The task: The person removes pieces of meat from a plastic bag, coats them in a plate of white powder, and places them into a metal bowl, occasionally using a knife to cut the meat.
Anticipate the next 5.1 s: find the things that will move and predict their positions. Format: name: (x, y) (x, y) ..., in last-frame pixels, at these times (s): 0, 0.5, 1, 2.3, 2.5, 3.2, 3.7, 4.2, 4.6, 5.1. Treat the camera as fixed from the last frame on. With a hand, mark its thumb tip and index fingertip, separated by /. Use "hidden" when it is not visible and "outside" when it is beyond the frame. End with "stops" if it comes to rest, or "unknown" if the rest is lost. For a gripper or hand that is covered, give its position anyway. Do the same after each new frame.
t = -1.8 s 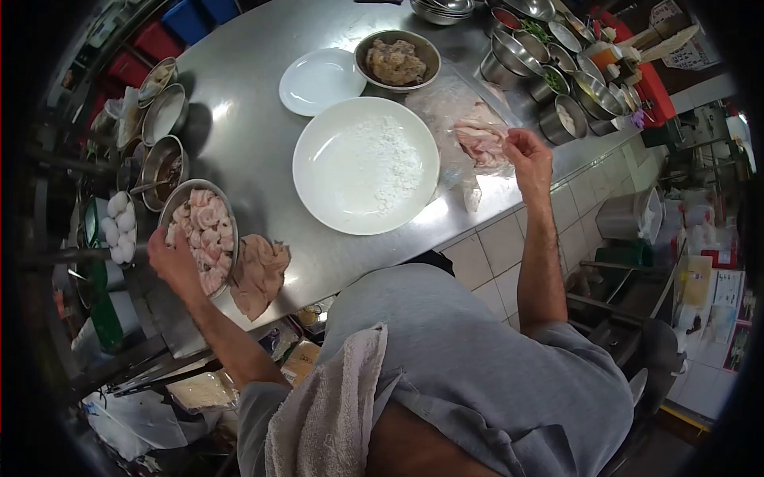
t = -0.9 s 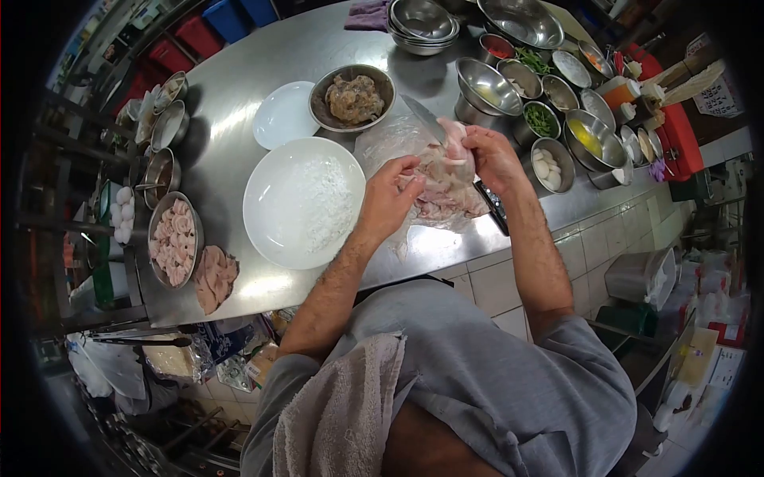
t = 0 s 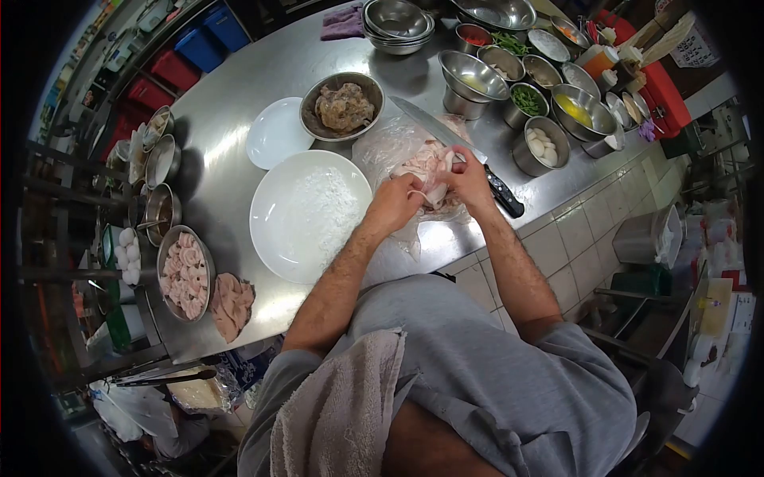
thin pork belly strip: (432, 186) (439, 169) (437, 167) (430, 170) (430, 164) (294, 199) (250, 253) (261, 237) (294, 217) (288, 209)
left hand: (417, 194)/(416, 184) (430, 180)/(428, 162) (431, 178)/(431, 165) (411, 165)/(418, 168) (376, 147)/(388, 148) (283, 192)/(279, 175) (250, 253)/(243, 233) (241, 256)/(233, 242) (292, 242)/(287, 238) (296, 245)/(292, 243)
right hand: (443, 167)/(452, 146) (452, 161)/(451, 140) (439, 169)/(438, 143) (447, 166)/(451, 152) (472, 161)/(478, 148) (318, 181)/(298, 175) (240, 242)/(235, 240) (277, 234)/(277, 236) (286, 184)/(277, 180) (292, 166)/(285, 160)

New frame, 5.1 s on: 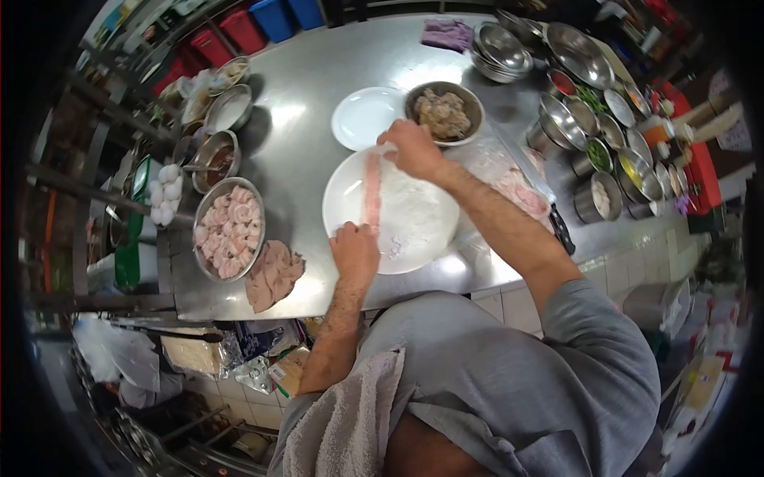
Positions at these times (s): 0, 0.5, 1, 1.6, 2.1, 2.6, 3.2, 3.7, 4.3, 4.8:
black-handled kitchen knife: (532, 176) (532, 176) (532, 176) (532, 176) (532, 176) (532, 176) (547, 194) (532, 226) (534, 216) (529, 201)
thin pork belly strip: hidden hidden (527, 205) (521, 197) (517, 197) (535, 184) (504, 164) (514, 155) (502, 139) (505, 147)
left hand: (371, 232)/(366, 228) (460, 219)/(461, 210) (522, 216)/(523, 201) (513, 184)/(515, 186) (493, 202)/(491, 194) (537, 196)/(535, 187) (502, 159)/(503, 148) (519, 144)/(517, 132) (501, 131)/(499, 145) (500, 128)/(507, 139)
right hand: (391, 153)/(385, 145) (492, 217)/(492, 210) (538, 196)/(533, 200) (532, 193)/(536, 183) (551, 194)/(549, 188) (554, 179)/(548, 171) (561, 248)/(572, 225) (548, 292)/(561, 265) (550, 281)/(563, 253) (541, 268)/(555, 240)

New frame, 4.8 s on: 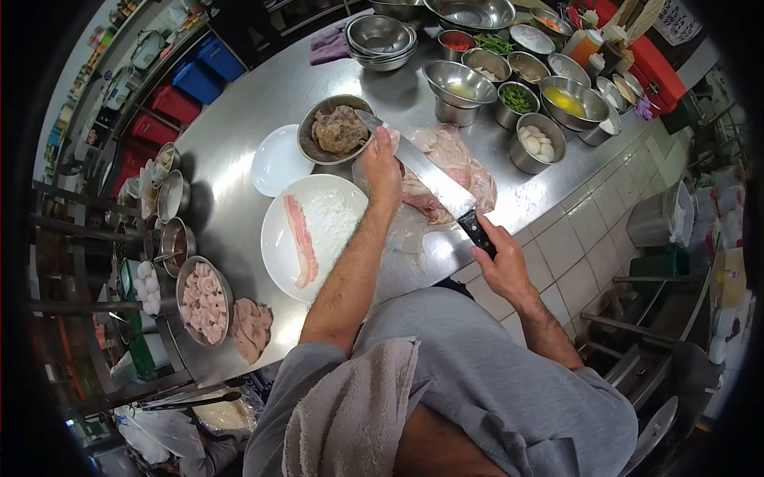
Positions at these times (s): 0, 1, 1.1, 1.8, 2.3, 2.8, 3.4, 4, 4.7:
black-handled kitchen knife: (439, 184) (445, 151) stops
thin pork belly strip: (302, 240) (302, 240) (302, 240) (302, 240) (302, 240) (302, 240) (302, 240) (291, 227) (295, 230)
thin pork belly strip: (393, 141) (435, 164) (435, 164) (430, 138) (292, 241) (297, 237) (297, 235) stops
lump of brownish filling: hidden hidden hidden hidden hidden hidden (335, 132) (295, 249) (298, 245)
left hand: (376, 125)/(395, 130) (434, 181)/(433, 169) (434, 182)/(433, 166) (437, 165)/(431, 138) (298, 261)/(296, 256) (306, 265)/(300, 265) (307, 283)/(305, 276) (305, 277)/(304, 271) (289, 242)/(292, 235)
right hand: (476, 248)/(481, 214) (429, 170)/(425, 159) (430, 168)/(430, 162) (433, 124)/(438, 117) (290, 223)/(284, 214) (294, 199)/(294, 195) (334, 137)/(329, 123) (298, 255)/(297, 242) (304, 251)/(295, 238)

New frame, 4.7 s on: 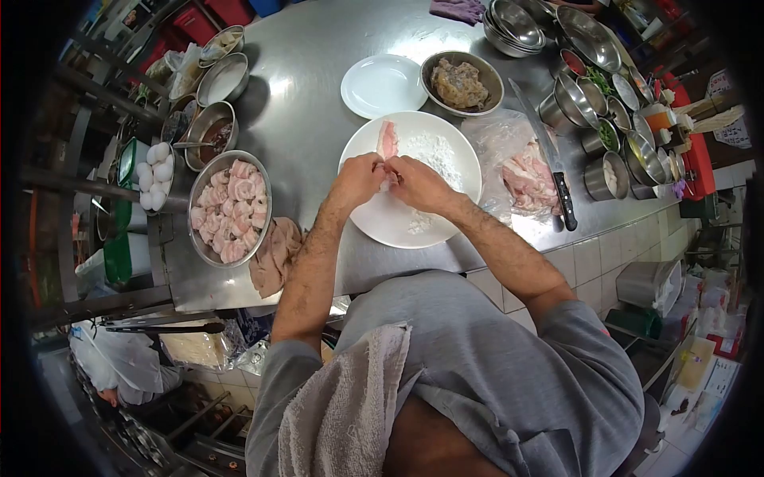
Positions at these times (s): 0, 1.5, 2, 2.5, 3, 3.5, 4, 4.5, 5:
thin pork belly strip: (387, 161) (389, 169) (383, 165) (386, 153) (382, 176) (405, 184) (352, 196) (212, 182) (243, 169)
thin pork belly strip: (390, 161) (390, 171) (384, 165) (388, 153) (384, 176) (406, 184) (354, 195) (213, 182) (244, 170)
lump of brownish filling: (389, 178) (386, 177) (377, 163) hidden hidden hidden hidden hidden hidden
left hand: (380, 170)/(381, 165) (384, 178)/(385, 164) (384, 160)/(380, 149) (385, 156)/(385, 138) (381, 182)/(376, 154) (401, 191)/(397, 164) (360, 206)/(345, 182) (284, 263)/(268, 245) (332, 247)/(324, 224)
right hand: (397, 186)/(390, 169) (397, 186)/(390, 169) (393, 176)/(385, 151) (393, 157)/(387, 139) (386, 182)/(387, 170) (397, 147)/(390, 166) (328, 172)/(332, 181) (218, 187)/(207, 170) (302, 159)/(300, 139)

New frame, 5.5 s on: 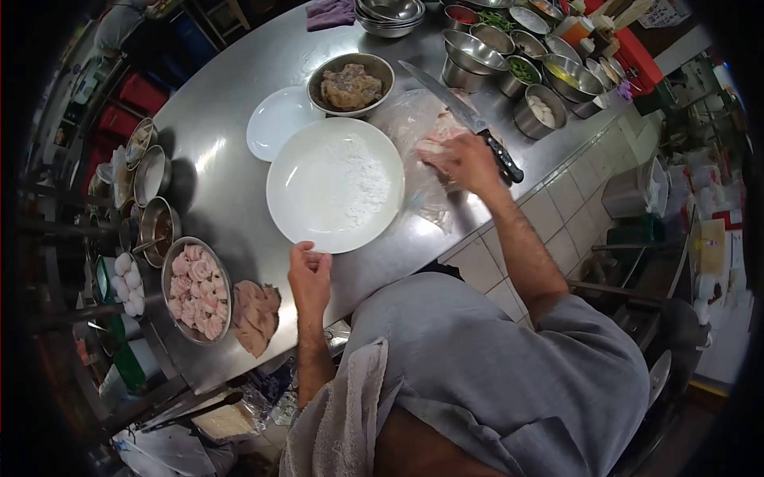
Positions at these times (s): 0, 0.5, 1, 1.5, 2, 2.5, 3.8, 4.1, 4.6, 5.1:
thin pork belly strip: hidden hidden (450, 123) (471, 126) (447, 135) (438, 140) (414, 127) (430, 119) (354, 117) (297, 183)
pile of raw pork slices: (446, 145) (450, 154) (464, 150) (477, 160) (464, 161) (468, 153) stops
left hand: (326, 251)/(312, 242) (306, 232)/(277, 227) (400, 166)/(397, 147) (474, 141)/(469, 123) (428, 137)/(427, 128) (390, 113)/(375, 104) (390, 99)/(377, 86) (420, 97)/(415, 79) (369, 126)/(332, 86) (310, 212)/(292, 196)
right hand: (450, 155)/(450, 143) (450, 139)/(446, 133) (456, 115)/(449, 113) (474, 124)/(467, 121) (459, 142)/(456, 139) (497, 112)/(494, 112) (489, 119)/(493, 110) (430, 117)/(418, 83) (349, 114)/(345, 111) (286, 139)/(286, 137)

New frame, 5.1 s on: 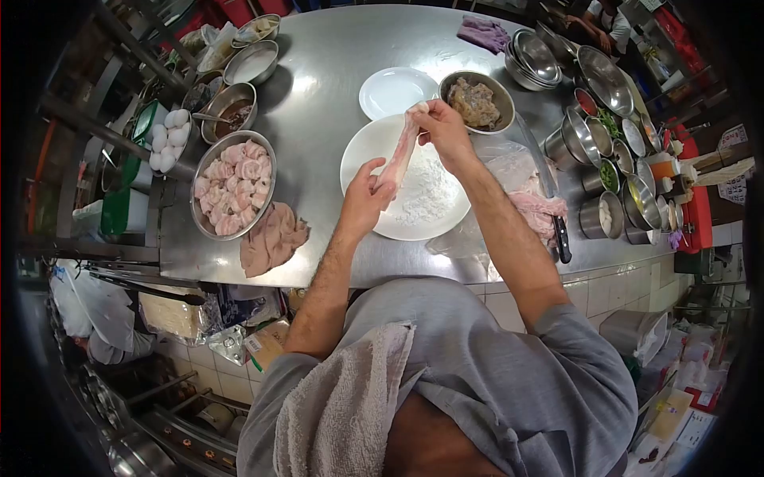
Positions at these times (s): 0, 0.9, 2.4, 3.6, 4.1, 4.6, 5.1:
thin pork belly strip: (402, 151) (391, 174) stops
left hand: (393, 182)/(383, 159) (381, 199)/(379, 193) (530, 215)/(527, 206) (539, 214)/(538, 208) (538, 213)/(534, 208) (534, 217)/(529, 210) (531, 214)/(529, 204)
right hand: (413, 111)/(413, 109) (412, 155)/(406, 150) (537, 208)/(532, 208) (542, 212)/(532, 217) (539, 214)/(532, 216) (533, 216)/(527, 216) (532, 215)/(528, 212)

